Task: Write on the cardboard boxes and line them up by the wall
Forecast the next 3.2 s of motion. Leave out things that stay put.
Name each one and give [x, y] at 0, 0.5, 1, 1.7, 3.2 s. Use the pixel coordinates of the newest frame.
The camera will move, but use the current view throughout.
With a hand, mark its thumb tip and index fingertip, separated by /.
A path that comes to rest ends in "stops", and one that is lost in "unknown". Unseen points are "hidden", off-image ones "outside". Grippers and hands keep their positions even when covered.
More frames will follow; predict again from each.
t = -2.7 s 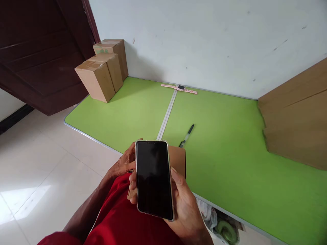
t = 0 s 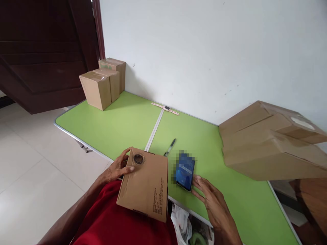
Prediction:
flat cardboard box with printed text: [145, 183] [141, 181] [117, 152] [96, 120] [89, 99]
left hand: [134, 167]/[134, 148] [125, 162]/[127, 148] [88, 142]/[99, 143] [69, 111]/[78, 111] unknown
right hand: [196, 176]/[193, 177] [161, 191]/[162, 180] [126, 161]/[132, 138] [98, 122]/[100, 115] outside/[291, 169]

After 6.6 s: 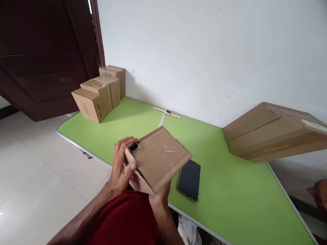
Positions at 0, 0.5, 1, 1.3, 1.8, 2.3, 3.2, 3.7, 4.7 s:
taped cardboard box with torn corner: [157, 160] [152, 216] [154, 242] [156, 230] [148, 243] outside [147, 228] [152, 242] [152, 241]
black and clear pen: [172, 152] [172, 152] [172, 152] [172, 152] [172, 152] [172, 152] [190, 142] outside [256, 181]
left hand: [135, 161]/[137, 142] [144, 159]/[158, 169] [188, 198]/[187, 213] [191, 196]/[195, 200] [169, 209]/[172, 199] [158, 209]/[162, 216] [150, 219]/[168, 196] [156, 213]/[168, 195] [156, 211]/[167, 195]

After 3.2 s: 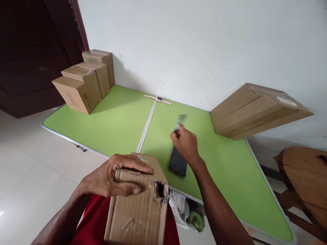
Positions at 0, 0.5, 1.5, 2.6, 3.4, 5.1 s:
smartphone in clear case: [178, 163] [178, 163] [178, 163] [179, 154] [184, 160] hidden
taped cardboard box with torn corner: [138, 203] [142, 214] [142, 212] [142, 208] [142, 205] [132, 219]
black and clear pen: [179, 125] [225, 228] [236, 152] [161, 134] stops
left hand: [141, 195]/[156, 174] [147, 190]/[157, 173] [146, 188]/[156, 173] [144, 188]/[155, 175] [143, 186]/[155, 172] [151, 188]/[155, 175]
right hand: [174, 134]/[171, 133] [188, 205]/[186, 200] [192, 152]/[186, 154] [169, 163]/[184, 165] [184, 161]/[185, 165] unknown

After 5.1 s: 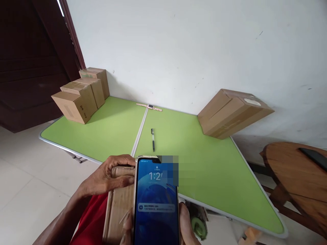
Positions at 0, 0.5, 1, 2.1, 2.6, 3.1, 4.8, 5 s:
smartphone in clear case: hidden [191, 161] [180, 143] [178, 145] stops
taped cardboard box with torn corner: [120, 208] [133, 203] [133, 190] [133, 204] [130, 129] [118, 118] [59, 113] [59, 113]

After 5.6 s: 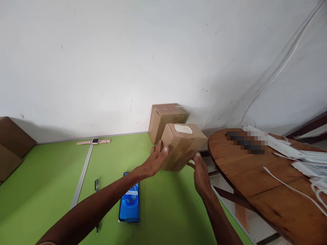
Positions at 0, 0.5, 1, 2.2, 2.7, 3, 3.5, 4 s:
taped cardboard box with white label: [181, 146] [176, 181] [58, 226] outside outside outside outside outside
left hand: [167, 145]/[161, 139] [156, 184]/[161, 167] outside/[33, 199] outside outside/[28, 232] outside/[9, 232] outside outside
right hand: [197, 152]/[187, 147] [198, 192]/[178, 170] [77, 239]/[76, 206] outside outside/[48, 232] outside/[38, 241] [57, 239]/outside outside

